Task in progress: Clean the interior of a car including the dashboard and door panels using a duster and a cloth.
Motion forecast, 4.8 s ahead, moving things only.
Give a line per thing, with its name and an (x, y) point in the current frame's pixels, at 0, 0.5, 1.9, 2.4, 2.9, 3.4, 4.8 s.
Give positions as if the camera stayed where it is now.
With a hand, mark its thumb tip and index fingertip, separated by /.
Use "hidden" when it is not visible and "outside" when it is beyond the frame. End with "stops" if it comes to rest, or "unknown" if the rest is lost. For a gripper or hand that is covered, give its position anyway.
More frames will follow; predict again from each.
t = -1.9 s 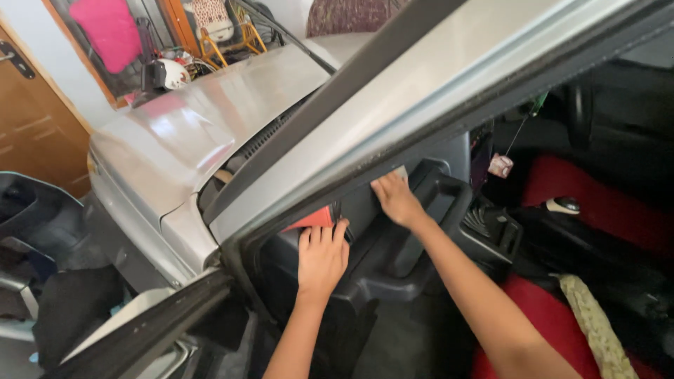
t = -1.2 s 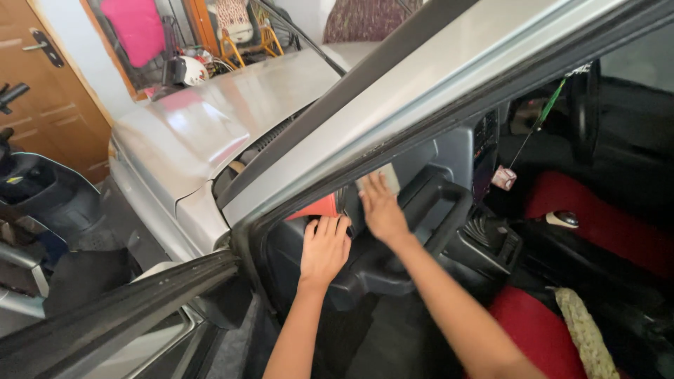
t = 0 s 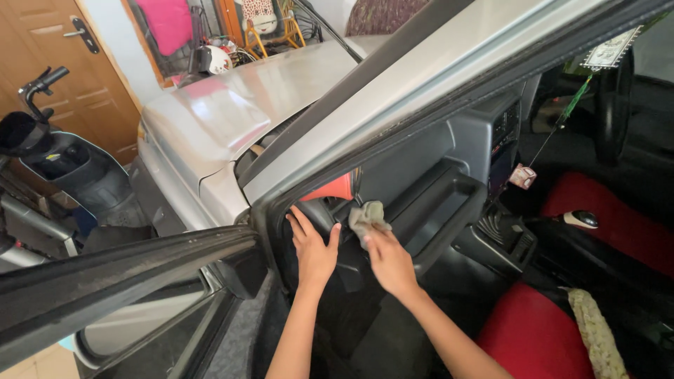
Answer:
small grey cleaning cloth: (369, 219) (343, 208) (336, 209) (335, 210) (339, 211) (347, 204) (335, 212)
right hand: (371, 236)/(369, 227) (340, 217)/(338, 201) (338, 222)/(336, 206) (336, 220)/(332, 205) (338, 221)/(332, 206) (346, 211)/(348, 202) (335, 223)/(333, 206)

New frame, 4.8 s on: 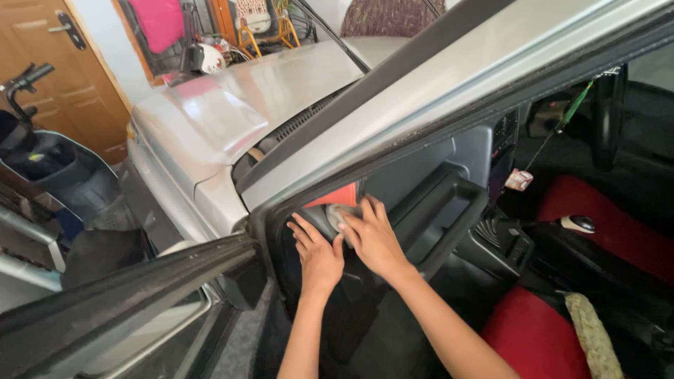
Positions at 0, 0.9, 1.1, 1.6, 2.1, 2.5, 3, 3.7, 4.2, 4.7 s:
small grey cleaning cloth: (341, 216) (343, 216) (341, 217) (338, 218) (337, 213) (351, 208) (400, 181) (380, 177) (389, 178) (322, 219)
left hand: (341, 235)/(293, 216) (342, 236)/(293, 218) (340, 237)/(292, 218) (338, 239)/(294, 217) (339, 235)/(291, 219) (341, 234)/(292, 217) (341, 235)/(293, 218) (341, 234)/(293, 216) (342, 235)/(293, 217) (332, 257)/(299, 229)
right hand: (342, 226)/(339, 209) (349, 217)/(344, 196) (347, 221)/(342, 208) (335, 236)/(337, 213) (341, 226)/(339, 212) (357, 218)/(352, 205) (395, 200)/(396, 180) (365, 190)/(371, 171) (379, 196)/(386, 178) (331, 244)/(319, 216)

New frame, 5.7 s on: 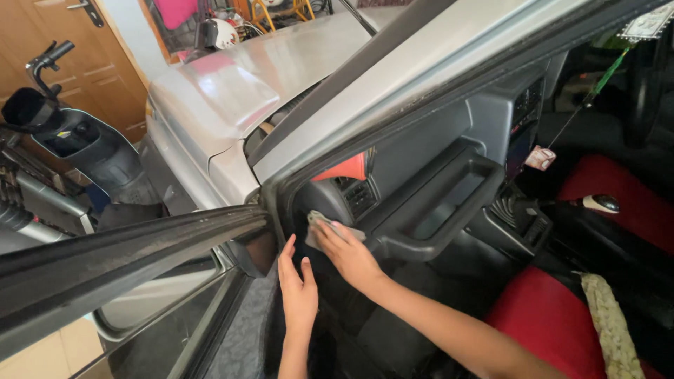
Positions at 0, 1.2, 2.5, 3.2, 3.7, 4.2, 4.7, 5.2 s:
small grey cleaning cloth: (329, 231) (397, 213) (410, 195) (412, 196) (442, 188) (446, 234) (411, 256) (466, 226)
left hand: (304, 258)/(291, 237) (382, 258)/(369, 236) (385, 257)/(372, 234) stops
right hand: (336, 255)/(319, 230) (394, 241)/(388, 228) (405, 221)/(406, 211) (415, 219)/(413, 204) (458, 190)/(456, 182) (456, 218)/(454, 209) (418, 265)/(426, 241) (454, 231)/(443, 208)

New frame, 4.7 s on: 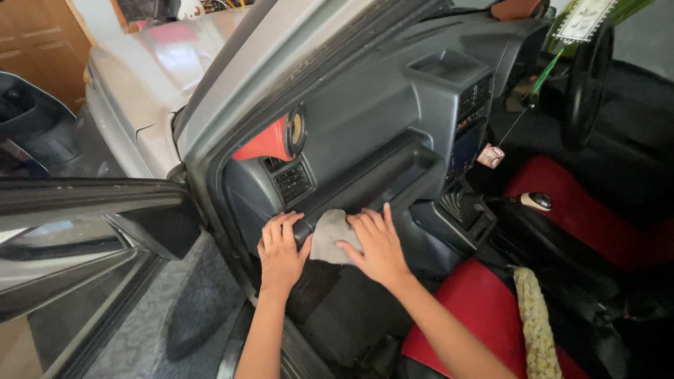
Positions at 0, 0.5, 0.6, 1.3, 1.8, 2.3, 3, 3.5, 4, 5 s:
small grey cleaning cloth: (334, 236) (387, 208) (387, 209) (370, 214) (376, 210) (386, 191) (339, 194) (326, 212) (383, 165) (376, 174)
left hand: (312, 238)/(298, 214) (315, 234)/(299, 211) (314, 233)/(298, 211) (304, 229)/(298, 213) (300, 229)/(298, 214) (303, 229)/(299, 214) (303, 232)/(294, 212) stops
right hand: (339, 245)/(350, 222) (375, 213)/(366, 189) (357, 225)/(349, 215) (345, 223)/(342, 221) (352, 224)/(353, 223) (399, 200)/(387, 182) (323, 215)/(317, 194) (312, 240)/(306, 212) (363, 178)/(365, 158) (354, 183)/(363, 163)

